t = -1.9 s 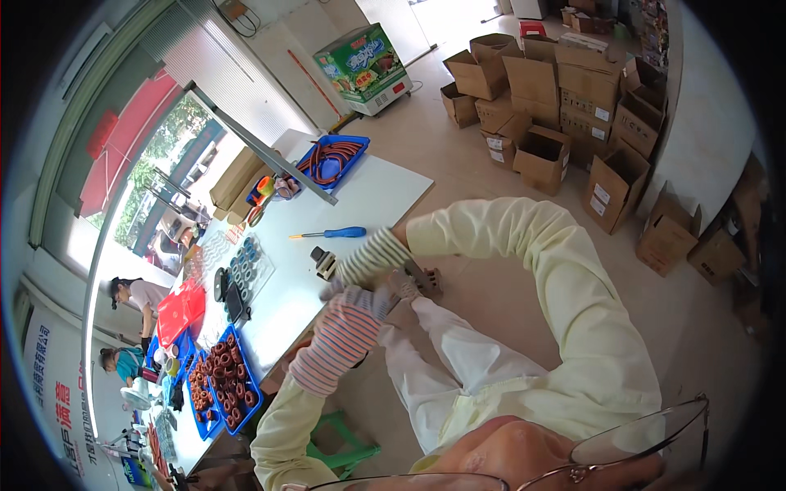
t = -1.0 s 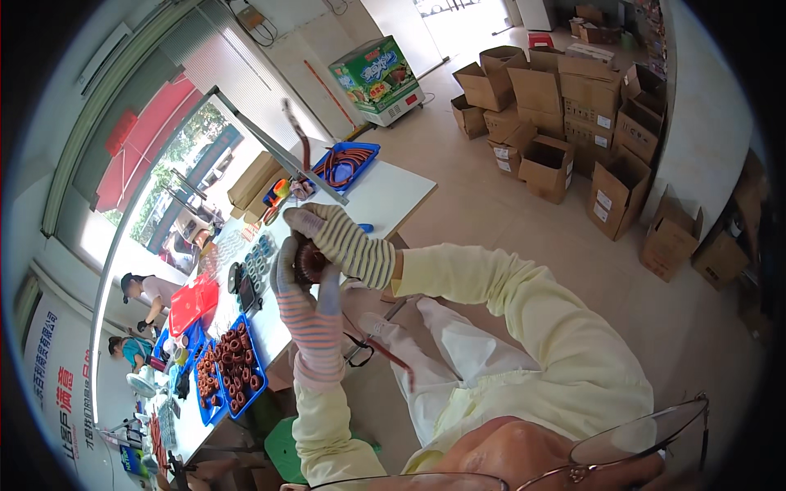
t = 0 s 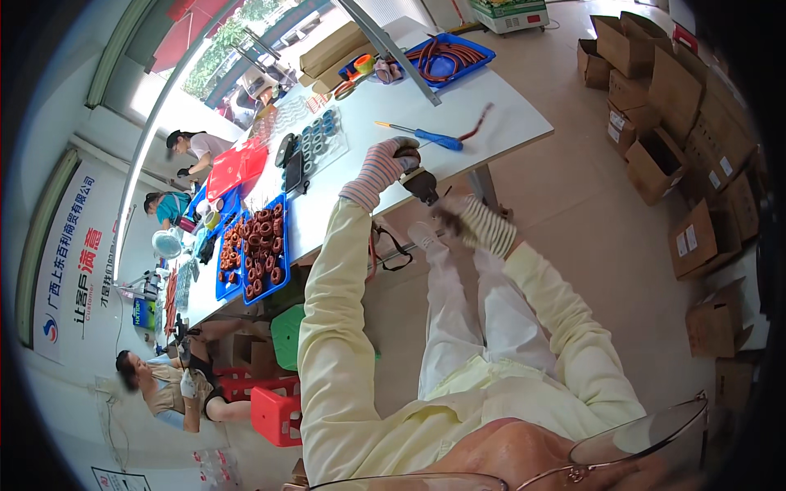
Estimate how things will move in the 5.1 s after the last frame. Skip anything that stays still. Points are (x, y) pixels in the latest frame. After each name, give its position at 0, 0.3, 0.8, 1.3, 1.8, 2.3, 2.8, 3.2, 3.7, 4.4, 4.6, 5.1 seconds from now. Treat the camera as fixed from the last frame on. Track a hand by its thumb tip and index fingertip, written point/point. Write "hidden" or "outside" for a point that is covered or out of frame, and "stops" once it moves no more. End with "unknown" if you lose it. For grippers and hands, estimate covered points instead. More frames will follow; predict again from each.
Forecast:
copper wire with red sleeve: (476, 125) (484, 132) (482, 126) (476, 128) (472, 126) (475, 125) (473, 126) (467, 127) (472, 127) (444, 130) stops
left hand: (418, 162)/(420, 146) (416, 164)/(417, 147) (420, 164)/(421, 147) (416, 164)/(417, 150) (416, 165)/(418, 150) (418, 163)/(421, 149) (420, 158)/(423, 146) (415, 149)/(418, 149) (417, 156)/(420, 147) (472, 171)/(465, 180) (476, 169)/(481, 185) (481, 160)/(478, 166)
right hand: (449, 196)/(436, 208) (449, 189)/(432, 198) (453, 194)/(449, 190) (428, 230)/(429, 217) (425, 221)/(424, 216) (427, 220)/(430, 217) (413, 182)/(420, 177) (416, 184)/(435, 171) (430, 172)/(434, 173) (436, 207)/(440, 202) (451, 205)/(454, 203) (437, 232)/(438, 233)

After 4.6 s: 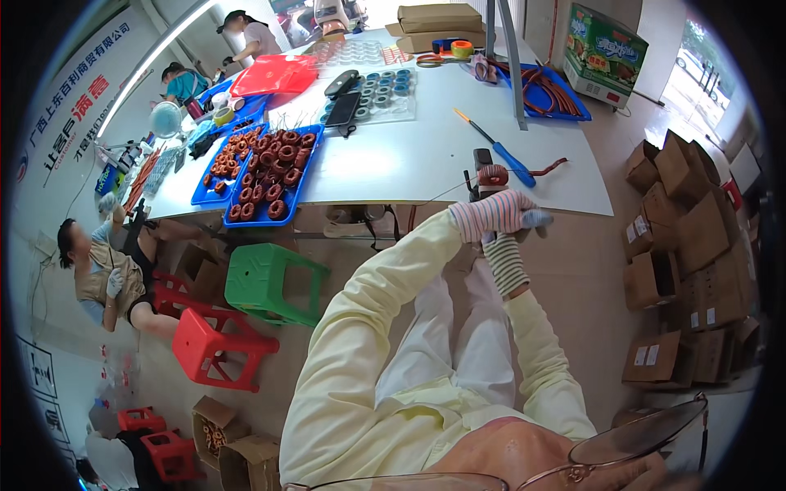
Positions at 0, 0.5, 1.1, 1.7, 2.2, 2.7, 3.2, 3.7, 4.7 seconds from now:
blue-handled hook tool with orange tip: (497, 149) (497, 149) (493, 149) (635, 108) (523, 287) (515, 266) (517, 273) (513, 310) (544, 440)
copper wire with red sleeve: (549, 168) (549, 168) (549, 168) (549, 168) (549, 168) (549, 135) (543, 160) (497, 184) (513, 336)
left hand: (546, 216)/(538, 230) (543, 206)/(535, 208) (545, 213)/(536, 212) (541, 208)/(537, 202) (511, 147)/(506, 163) (524, 158)/(521, 164) (467, 194)/(465, 176) (460, 192)/(466, 186) (499, 230)/(523, 211)
right hand: (483, 226)/(486, 226) (465, 247)/(464, 249) (506, 153)/(511, 144) (640, 130)/(616, 112) (530, 310)/(524, 278) (527, 278)/(507, 261) (530, 295)/(511, 273) (519, 334)/(515, 336) (539, 464)/(545, 431)

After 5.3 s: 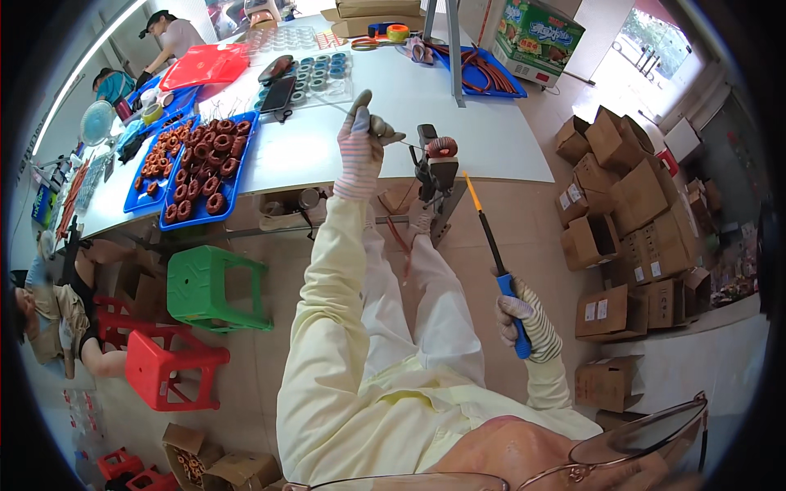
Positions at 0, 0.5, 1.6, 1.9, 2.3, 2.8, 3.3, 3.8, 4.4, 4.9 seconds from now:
blue-handled hook tool with orange tip: (502, 277) (484, 207) (506, 287) (487, 208) (502, 316) (513, 294) (480, 220) (505, 362) (484, 217) (494, 309)
copper wire with red sleeve: (301, 98) (440, 61) (323, 101) (375, 122) (448, 158) (449, 120) (450, 94) (462, 233) (421, 64) (463, 176)
left hand: (363, 109)/(370, 95) (444, 96)/(453, 99) (389, 132)/(393, 121) (433, 104)/(442, 105) (388, 154)/(385, 145) (399, 148)/(402, 132) (451, 107)/(458, 111) (455, 203)/(462, 176) (429, 95)/(439, 95) (416, 175)/(412, 147)
right hand: (505, 299)/(498, 276) (505, 220)/(480, 211) (502, 310)/(501, 279) (504, 222)/(483, 213) (520, 336)/(501, 322) (495, 313)/(507, 286) (498, 237)/(477, 228) (511, 383)/(501, 354) (492, 238)/(475, 226) (502, 339)/(482, 316)

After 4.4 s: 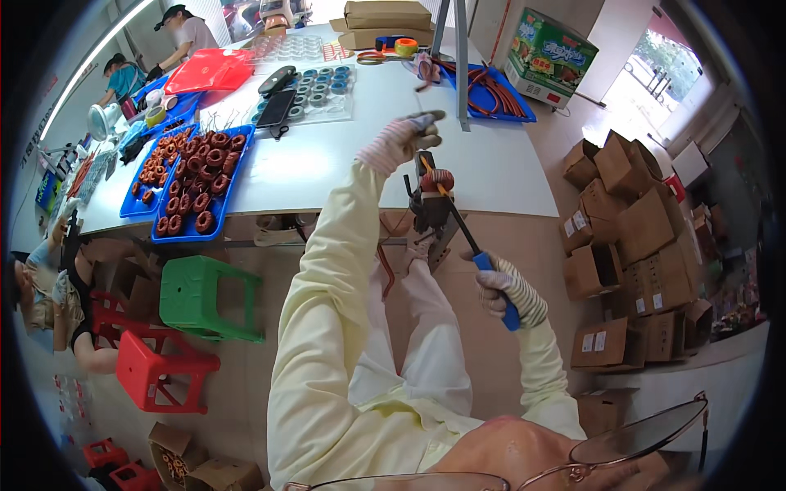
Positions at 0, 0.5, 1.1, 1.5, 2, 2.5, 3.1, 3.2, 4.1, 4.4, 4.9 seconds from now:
blue-handled hook tool with orange tip: (479, 255) (481, 354) (479, 303) (467, 253) (481, 355) (480, 323) (461, 322) (479, 395) (459, 290) (481, 411) (502, 300)
copper wire with red sleeve: (426, 83) (461, 213) (371, 63) (449, 88) (437, 87) (419, 86) (441, 156) (504, 313) (457, 132) (480, 136) (537, 151)
left hand: (432, 118)/(442, 118) (411, 205)/(408, 175) (409, 118)/(415, 104) (447, 122)/(456, 121) (420, 179)/(426, 159) (424, 148)/(436, 129) (407, 155)/(406, 144) (413, 191)/(419, 172) (411, 150)/(418, 145) (434, 208)/(452, 191) (464, 147)/(478, 141)
right hand: (485, 279)/(469, 263) (486, 385)/(468, 359) (475, 326)/(474, 303) (477, 267)/(457, 256) (491, 378)/(471, 359) (469, 342)/(474, 323) (468, 349)/(449, 339) (479, 412)/(463, 399) (457, 303)/(448, 303) (474, 422)/(469, 418) (489, 313)/(497, 302)

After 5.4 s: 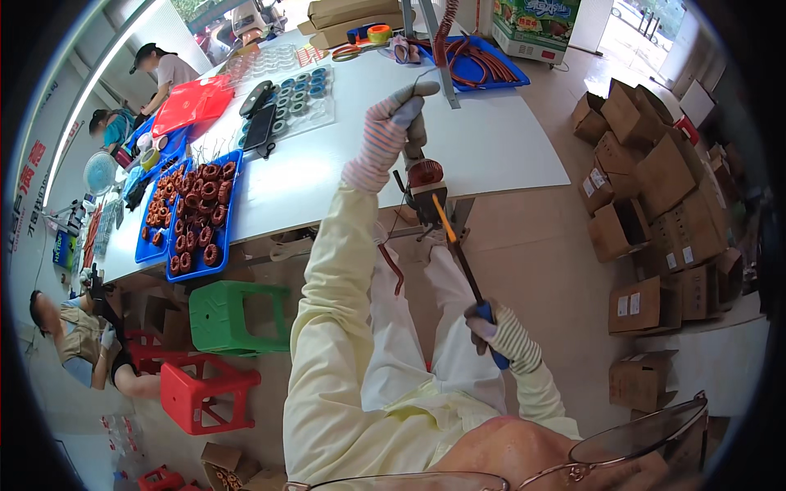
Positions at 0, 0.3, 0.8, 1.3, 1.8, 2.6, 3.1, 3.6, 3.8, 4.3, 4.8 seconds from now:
blue-handled hook tool with orange tip: (480, 303) (455, 264) (464, 258) (507, 405) (459, 280) (486, 358) (459, 286) (497, 379) (500, 318) (462, 299) (481, 360)
copper wire with red sleeve: (445, 31) (461, 107) (469, 114) (509, 300) (518, 260) (526, 202) (432, 112) (495, 260) (484, 231) (441, 135) (507, 228)
left hand: (420, 104)/(434, 95) (431, 138)/(440, 131) (435, 136)/(441, 131) (438, 224)/(466, 208) (423, 122)/(432, 106) (434, 170)/(450, 156) (405, 146)/(410, 131) (431, 185)/(454, 177) (440, 125)/(458, 113) (385, 143)/(387, 135) (436, 176)/(460, 168)
right hand: (473, 323)/(471, 318) (456, 281)/(446, 279) (464, 272)/(471, 281) (497, 423)/(495, 421) (453, 297)/(449, 295) (475, 380)/(472, 371) (462, 303)/(460, 309) (484, 398)/(482, 388) (483, 341)/(477, 333) (469, 309)/(465, 318) (475, 383)/(472, 375)

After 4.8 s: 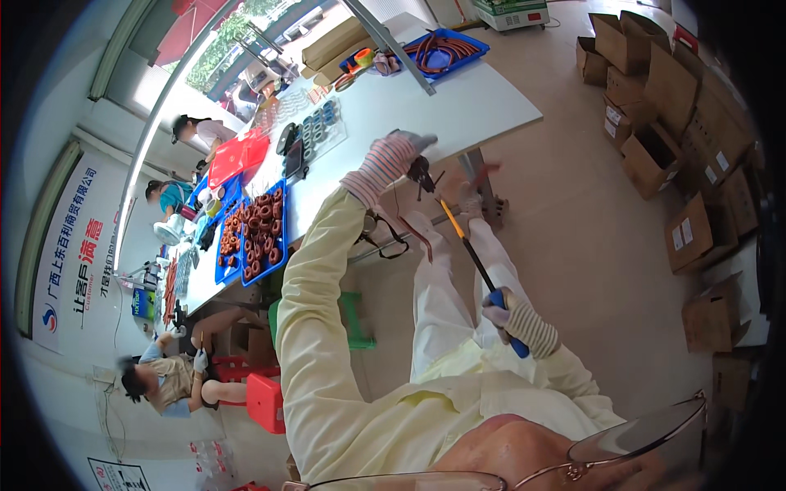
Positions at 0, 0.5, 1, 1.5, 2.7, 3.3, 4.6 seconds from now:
blue-handled hook tool with orange tip: (493, 291) (433, 213) (511, 312) (429, 202) (428, 201) (505, 320) (556, 331)
copper wire with red sleeve: (485, 171) (403, 102) (413, 93) (423, 84) (416, 96) hidden hidden
left hand: (409, 150)/(427, 137) (388, 138)/(392, 132) (411, 164)/(431, 154) (401, 123)/(406, 114) (397, 130)/(403, 124) (414, 164)/(423, 157) (403, 175)/(410, 171)
right hand: (489, 312)/(490, 308) (438, 222)/(433, 228) (504, 333)/(505, 330) (430, 216)/(430, 225) (437, 214)/(434, 220) (500, 338)/(499, 335) (551, 342)/(549, 344)

